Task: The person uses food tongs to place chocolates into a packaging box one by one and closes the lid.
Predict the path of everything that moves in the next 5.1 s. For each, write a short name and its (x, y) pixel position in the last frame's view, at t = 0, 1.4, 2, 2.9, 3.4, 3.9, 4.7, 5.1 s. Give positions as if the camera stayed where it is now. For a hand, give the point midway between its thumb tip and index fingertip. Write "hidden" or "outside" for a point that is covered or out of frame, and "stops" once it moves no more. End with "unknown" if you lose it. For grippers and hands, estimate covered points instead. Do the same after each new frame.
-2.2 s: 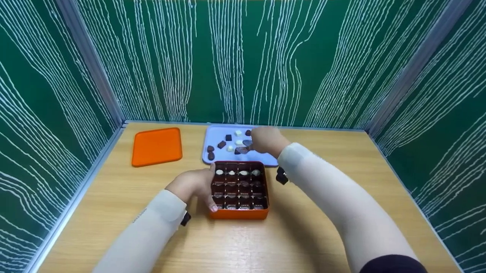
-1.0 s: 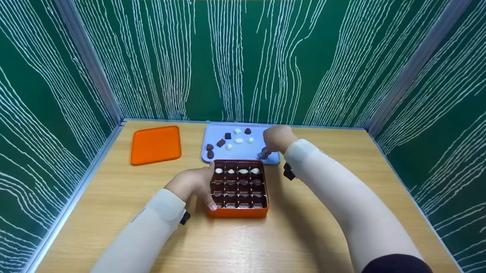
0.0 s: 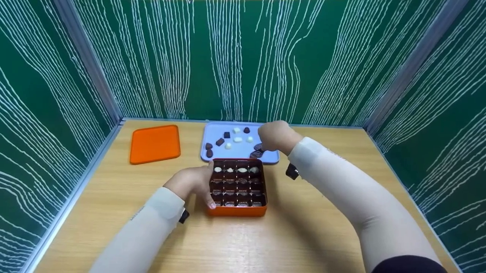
metal food tongs: (260, 149) (266, 148) (264, 150) (236, 166) (231, 174) (230, 165) (221, 146) (216, 151)
dark chocolate piece: (254, 155) (261, 153) (259, 153) (231, 172) (230, 180) stops
right hand: (276, 146) (279, 147) (278, 149) (255, 164) (245, 165) (249, 162) (235, 147) (229, 150)

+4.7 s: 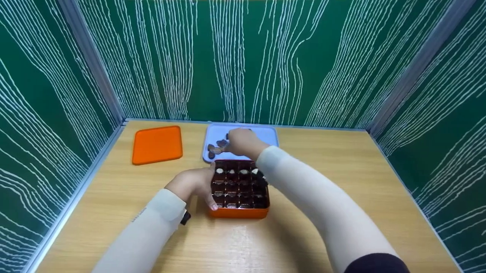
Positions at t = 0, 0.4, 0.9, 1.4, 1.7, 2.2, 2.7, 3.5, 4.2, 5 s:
metal food tongs: (223, 147) (218, 152) (253, 152) (262, 151) (261, 152) (257, 147) (229, 161) (218, 177) (219, 168) (263, 135)
rounded dark chocolate: (211, 155) (212, 155) (248, 156) (256, 156) (256, 156) (252, 151) (224, 165) (221, 175) (219, 182) (219, 182)
right hand: (237, 148) (231, 152) (265, 152) (275, 149) (276, 148) (272, 144) (250, 156) (230, 165) (238, 159) (279, 138)

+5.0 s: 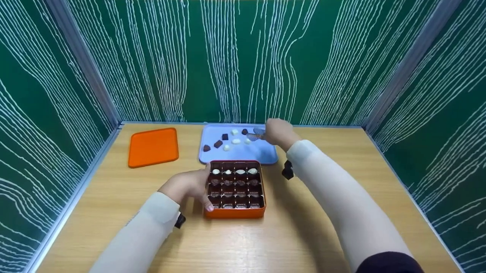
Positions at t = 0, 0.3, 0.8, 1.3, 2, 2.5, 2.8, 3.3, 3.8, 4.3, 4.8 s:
metal food tongs: (258, 135) (254, 137) (261, 145) (269, 149) (267, 150) (261, 176) (258, 184) (255, 191) (256, 186) (253, 145) (245, 139)
small round white chocolate: (248, 141) (248, 140) (256, 148) (265, 154) (262, 153) (255, 182) (255, 190) (255, 195) stops
right hand: (274, 137) (269, 139) (276, 144) (282, 149) (282, 148) (280, 170) (273, 178) (269, 176) (272, 177) (270, 146) (261, 143)

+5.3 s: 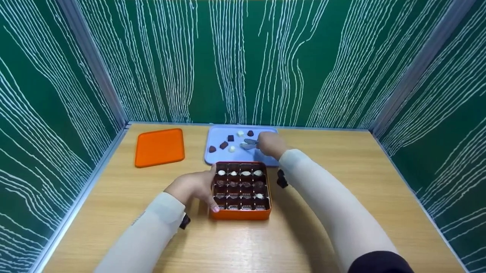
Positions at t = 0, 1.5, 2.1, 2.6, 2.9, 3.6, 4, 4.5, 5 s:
metal food tongs: (252, 144) (272, 153) (257, 171) (248, 187) (246, 192) (248, 181) (251, 139) (251, 136) (246, 136)
oval white chocolate: (245, 146) (267, 158) (250, 175) (245, 192) (246, 195) stops
right hand: (268, 146) (287, 151) (277, 167) (266, 181) (264, 178) (264, 179) (271, 146) (265, 141) (261, 142)

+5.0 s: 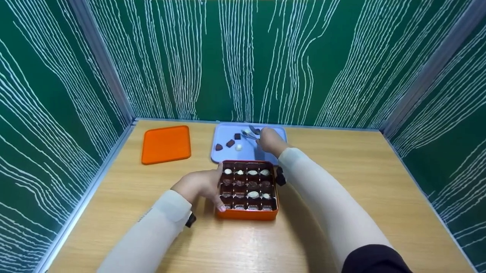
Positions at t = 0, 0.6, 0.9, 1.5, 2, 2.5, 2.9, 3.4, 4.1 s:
metal food tongs: (253, 134) (270, 146) (276, 149) (280, 150) (272, 148) (249, 180) (241, 186) (240, 193) (250, 155)
square white chocolate: (247, 132) (263, 149) (272, 152) (276, 155) (267, 151) (242, 185) (240, 192) stops
right hand: (268, 141) (289, 144) (292, 148) (295, 147) (289, 146) (270, 175) (260, 180) (254, 180) (266, 158)

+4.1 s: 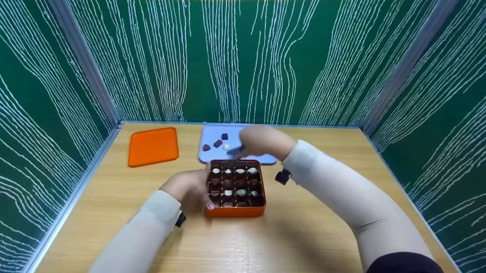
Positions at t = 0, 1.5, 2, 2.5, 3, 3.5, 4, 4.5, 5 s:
metal food tongs: (237, 152) (264, 147) (262, 149) (261, 152) (256, 145) (226, 172) (215, 185) (214, 192) (215, 182)
round white chocolate: (226, 147) (259, 152) (257, 151) (258, 155) (252, 149) (220, 179) (215, 190) stops
left hand: (223, 180) (222, 180) (223, 180) (223, 180) (223, 180) (223, 180) (224, 180) (226, 194) (225, 181)
right hand: (252, 156) (281, 140) (275, 147) (277, 147) (272, 143) (247, 168) (232, 175) (229, 180) (235, 176)

